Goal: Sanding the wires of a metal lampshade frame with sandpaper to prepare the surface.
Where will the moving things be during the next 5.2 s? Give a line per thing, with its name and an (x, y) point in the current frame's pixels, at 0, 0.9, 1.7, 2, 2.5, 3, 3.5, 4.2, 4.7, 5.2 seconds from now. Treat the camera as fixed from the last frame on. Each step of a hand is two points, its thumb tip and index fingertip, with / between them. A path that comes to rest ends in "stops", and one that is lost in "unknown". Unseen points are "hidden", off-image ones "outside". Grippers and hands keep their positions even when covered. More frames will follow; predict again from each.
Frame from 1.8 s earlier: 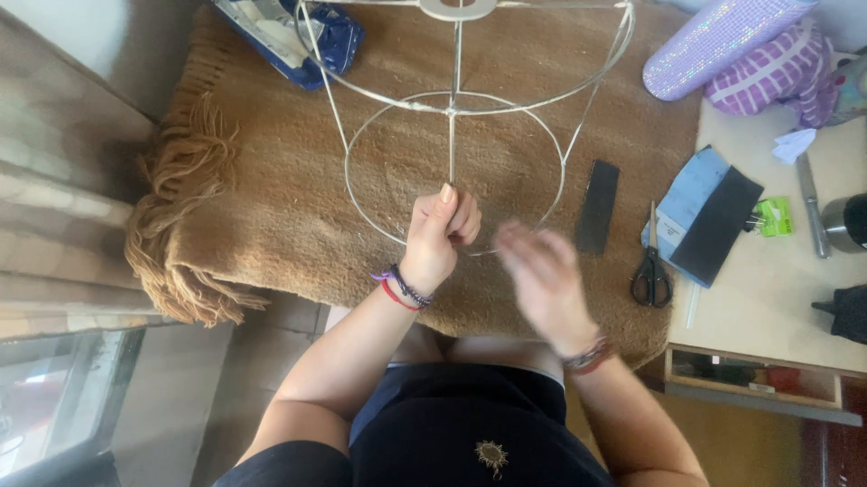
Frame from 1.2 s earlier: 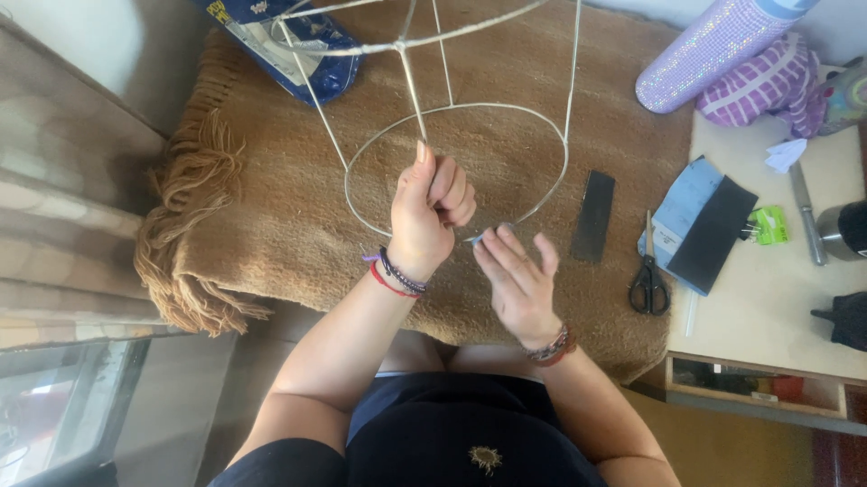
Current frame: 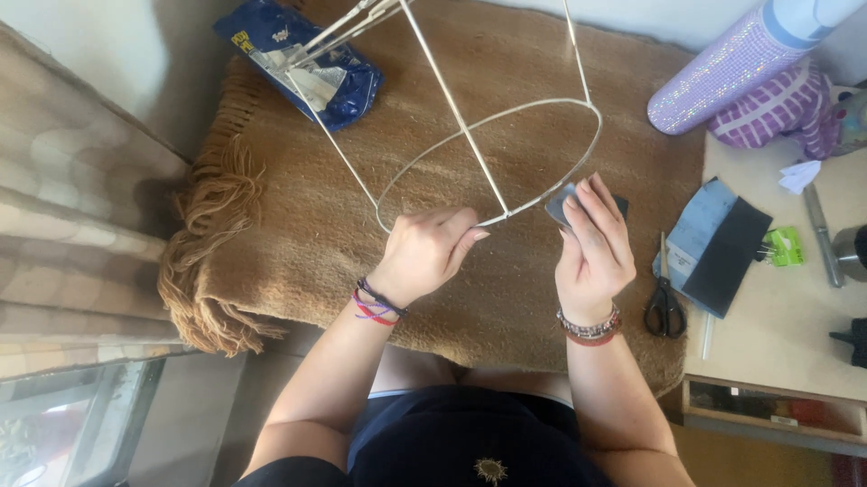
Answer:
white wire lampshade frame: (447, 95) (461, 165) (471, 150) (473, 144) (472, 141) (475, 137) (477, 139) (489, 144) (499, 152) (502, 153)
small folded blue-grey sandpaper piece: (564, 206) (566, 295) (569, 277) (548, 280) (560, 269) (593, 241) (607, 228) (607, 260) (609, 262) (627, 254)
left hand: (484, 232)/(473, 234) (517, 308)/(508, 314) (527, 299)/(518, 303) (526, 292)/(517, 295) (523, 283)/(518, 285) (526, 282)/(515, 288) (524, 287)/(514, 293) (534, 297)/(523, 301) (547, 303)/(534, 309) (553, 305)/(537, 310)
right hand: (561, 224)/(563, 202) (538, 304)/(548, 290) (561, 279)/(554, 287) (549, 289)/(537, 289) (563, 272)/(555, 274) (595, 248)/(585, 252) (608, 246)/(597, 246) (622, 270)/(600, 264) (623, 275)/(603, 267) (643, 268)/(618, 256)

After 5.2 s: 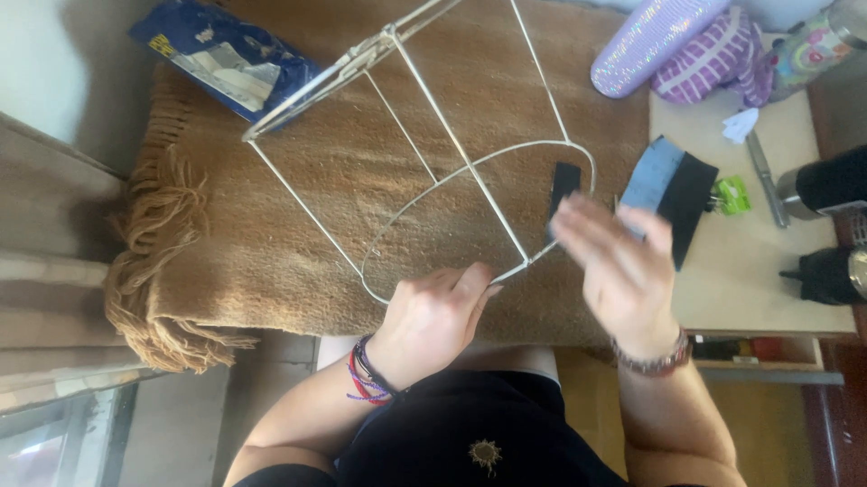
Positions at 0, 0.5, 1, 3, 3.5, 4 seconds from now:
white wire lampshade frame: (428, 135) (437, 135) (436, 130) (469, 122) (469, 119) (466, 116)
small folded blue-grey sandpaper piece: (561, 223) (568, 226) (569, 251) (475, 259) (472, 238) (523, 153)
left hand: (496, 282)/(484, 289) (500, 282)/(488, 290) (497, 282)/(483, 282) (452, 281)/(429, 261) (450, 280)/(421, 263) (445, 279)/(423, 258)
right hand: (577, 235)/(552, 226) (580, 232)/(559, 217) (578, 276)/(558, 272) (529, 248)/(494, 242) (486, 264)/(464, 257) (529, 166)/(515, 171)

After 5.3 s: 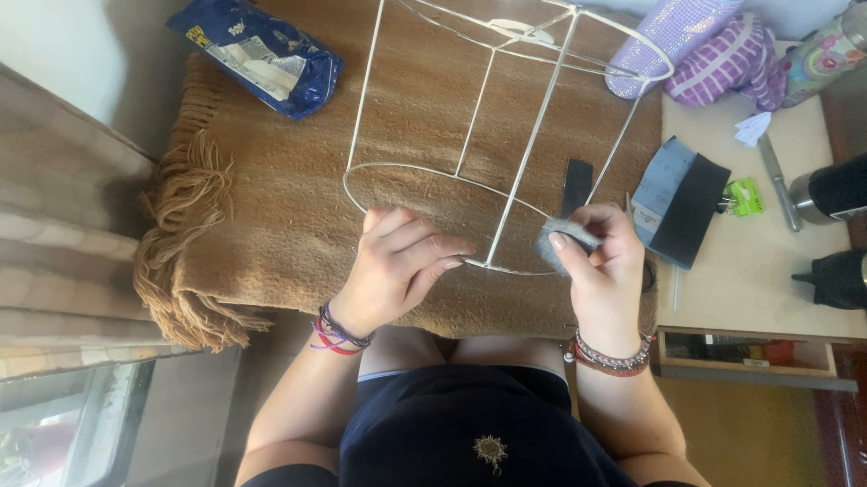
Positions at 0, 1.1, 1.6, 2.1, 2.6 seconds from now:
white wire lampshade frame: (499, 133) (444, 99) (509, 154) (507, 141) (503, 143)
small folded blue-grey sandpaper piece: (565, 242) (627, 224) (639, 243) (534, 258) (568, 245)
left hand: (459, 260)/(470, 246) (453, 203)/(470, 198) (520, 265)/(547, 258) (523, 272)/(543, 287) (540, 274)/(547, 286)
right hand: (552, 234)/(566, 226) (625, 222)/(644, 208) (639, 247)/(641, 249) (535, 262)/(537, 263) (578, 257)/(584, 239)

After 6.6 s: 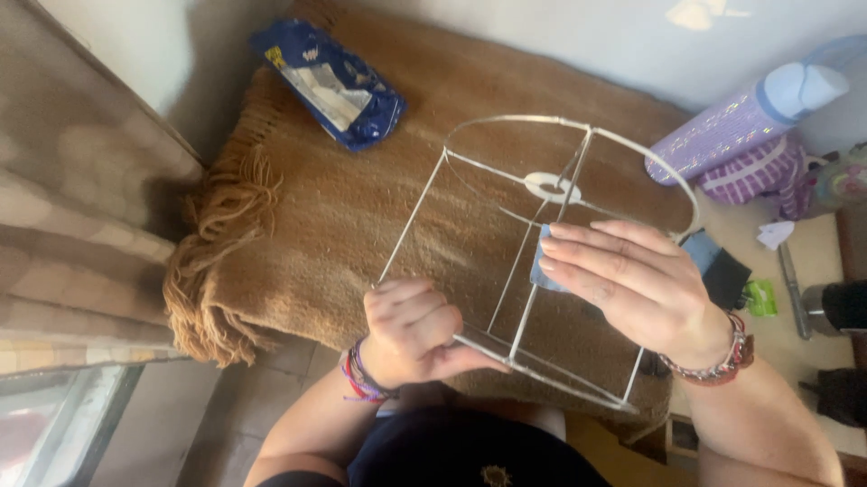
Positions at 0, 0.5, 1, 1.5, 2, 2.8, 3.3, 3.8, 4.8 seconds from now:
white wire lampshade frame: (542, 254) (557, 267) (464, 238) (485, 193) (518, 222) (525, 219) (526, 217) (528, 206) (521, 205)
small folded blue-grey sandpaper piece: (547, 260) (557, 283) (559, 244) (548, 280) (644, 318) (570, 327) (591, 298) (586, 298) (557, 321)
left hand: (506, 370)/(434, 339) (529, 381)/(459, 346) (556, 329)/(483, 260) (501, 345)/(476, 269) (467, 279)/(489, 345) (478, 291)/(497, 359) (472, 285)/(491, 351) (458, 264)/(478, 329) (457, 266)/(477, 332)
right hand: (612, 263)/(560, 258) (561, 313)/(552, 295) (575, 236)/(562, 235) (552, 267)/(547, 275) (641, 326)/(636, 319) (565, 357)/(561, 348) (585, 345)/(574, 329) (584, 337)/(567, 327) (585, 343)/(564, 330)

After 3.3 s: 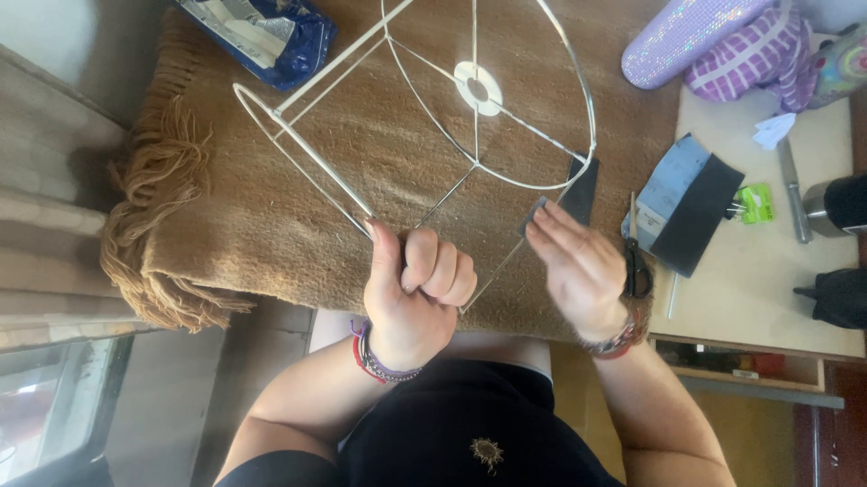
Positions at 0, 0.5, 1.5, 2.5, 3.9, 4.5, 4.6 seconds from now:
white wire lampshade frame: (425, 129) (422, 113) (415, 114) (424, 123) (398, 136) (393, 130) (394, 128)
small folded blue-grey sandpaper piece: (534, 218) (523, 218) (489, 248) (505, 247) (462, 220) hidden hidden
left hand: (371, 218)/(407, 289) (348, 195)/(385, 267) (348, 197)/(386, 270) (372, 212)/(406, 286) (435, 299)/(441, 323) (430, 298)/(439, 322) (428, 297)/(437, 321)
right hand: (530, 271)/(518, 255) (522, 262)/(506, 254) (520, 268)/(498, 257) (511, 281)/(497, 269) (468, 235)/(448, 226) (477, 238)/(455, 225) (473, 233)/(461, 221)

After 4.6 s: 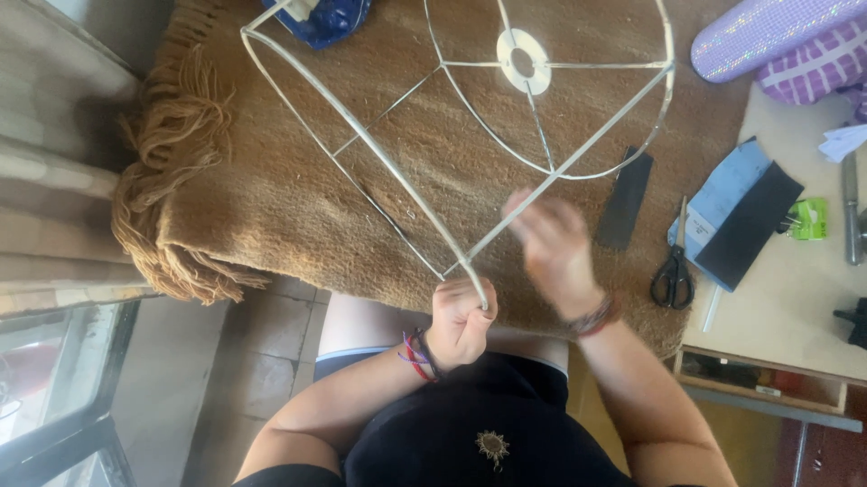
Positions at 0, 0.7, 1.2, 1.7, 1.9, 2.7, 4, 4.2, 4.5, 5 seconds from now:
white wire lampshade frame: (458, 111) (450, 109) (449, 107) (448, 108) (444, 107) (441, 110) (490, 114) (481, 122) (465, 106) (474, 108)
small folded blue-grey sandpaper piece: hidden hidden hidden hidden hidden (529, 262) (575, 263) (686, 223) (634, 196) (637, 219)
left hand: (482, 307)/(482, 328) (477, 301)/(476, 324) (474, 296)/(472, 323) (469, 293)/(467, 322) (464, 292)/(467, 319) (473, 304)/(474, 239) (403, 232)/(531, 231) (373, 231)/(515, 226) (383, 216)/(191, 159) (446, 164)/(458, 166)
right hand: (517, 230)/(505, 216) (514, 225)/(497, 213) (485, 263)/(472, 255) (521, 220)/(504, 211) (507, 239)/(490, 233) (532, 261)/(514, 248) (585, 257)/(552, 252) (692, 219)/(658, 197) (643, 188)/(607, 179) (636, 210)/(609, 205)

